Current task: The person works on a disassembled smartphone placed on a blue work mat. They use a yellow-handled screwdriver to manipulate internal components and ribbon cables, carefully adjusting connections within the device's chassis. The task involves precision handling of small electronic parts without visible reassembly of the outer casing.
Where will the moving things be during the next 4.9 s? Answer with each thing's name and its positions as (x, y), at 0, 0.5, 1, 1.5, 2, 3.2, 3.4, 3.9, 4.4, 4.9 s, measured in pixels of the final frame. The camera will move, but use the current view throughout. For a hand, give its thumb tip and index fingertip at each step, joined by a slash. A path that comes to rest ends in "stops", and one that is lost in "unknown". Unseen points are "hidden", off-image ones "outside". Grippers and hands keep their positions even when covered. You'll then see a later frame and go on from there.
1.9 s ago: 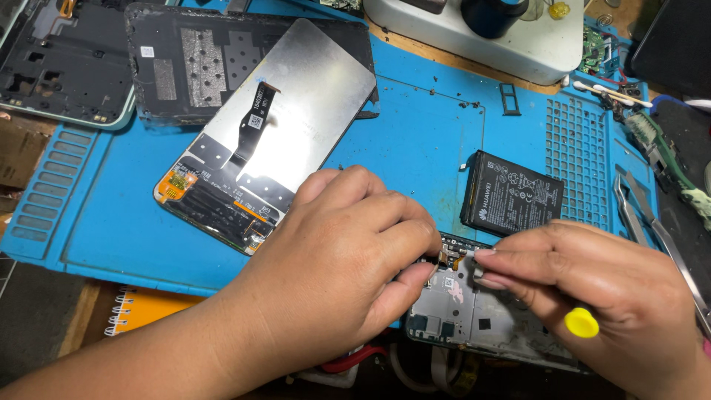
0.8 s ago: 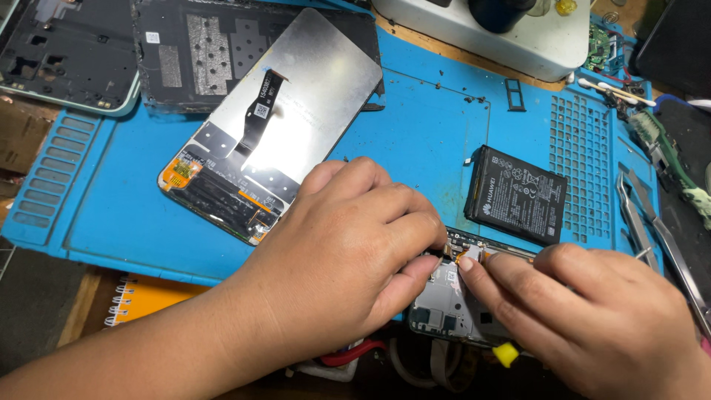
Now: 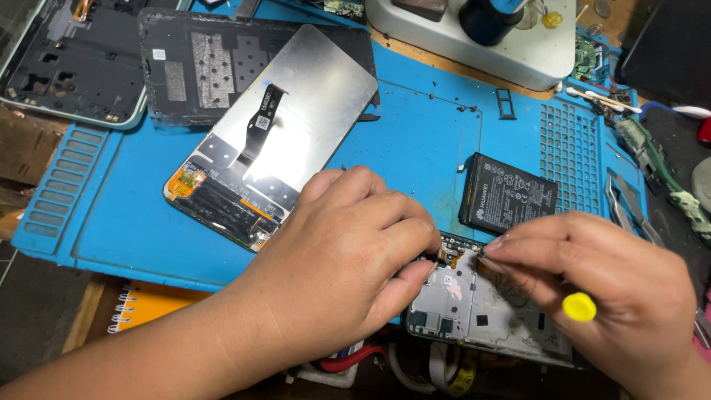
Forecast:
yellow-capped precision screwdriver: (559, 291) (554, 276) (544, 248) (556, 255) (544, 268) (518, 310) (522, 310) (507, 325) (486, 350) (474, 369)
right hand: (504, 270)/(500, 245) (490, 273)/(488, 249) (487, 249)/(485, 234) (493, 254)/(491, 232) (485, 263)/(485, 238) (460, 291)/(462, 263) (464, 287)/(472, 260) (456, 295)/(458, 262) (483, 312)/(450, 272) (486, 325)/(446, 282)

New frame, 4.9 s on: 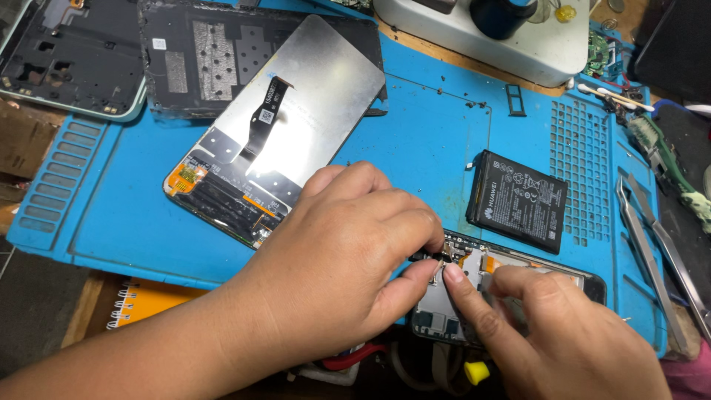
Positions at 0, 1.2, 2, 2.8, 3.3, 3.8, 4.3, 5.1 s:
yellow-capped precision screwdriver: (479, 370) hidden (443, 390) (469, 375) (511, 384) (554, 351) (525, 330) (507, 366)
left hand: (432, 277)/(430, 251) (446, 285)/(440, 257) (439, 288)/(439, 259) (434, 287)/(435, 258) (433, 282)/(429, 258) (432, 278)/(428, 255) stops
right hand: (491, 326)/(451, 282) (474, 331)/(446, 294) (464, 337)/(430, 292) (473, 312)/(459, 271) (498, 333)/(472, 290) (518, 317)/(487, 277) (475, 312)/(471, 286) (467, 286)/(474, 266)

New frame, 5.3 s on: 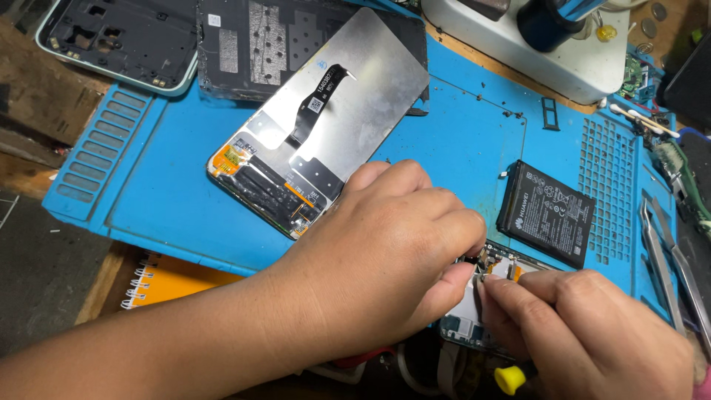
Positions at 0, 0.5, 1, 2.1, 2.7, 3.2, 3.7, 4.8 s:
yellow-capped precision screwdriver: (513, 377) (562, 276) (585, 378) (527, 396) hidden hidden outside outside
left hand: (467, 283)/(461, 259) (470, 286)/(470, 263) (477, 286)/(476, 263) (478, 290)/(479, 264) (500, 333)/(496, 273) (501, 367)/(496, 273) outside/(590, 302) (494, 388)/(551, 304)
right hand: (489, 305)/(498, 284) (492, 287)/(525, 269) (540, 315)/(504, 281) (506, 325)/(476, 294) (664, 323)/(661, 314) outside outside outside

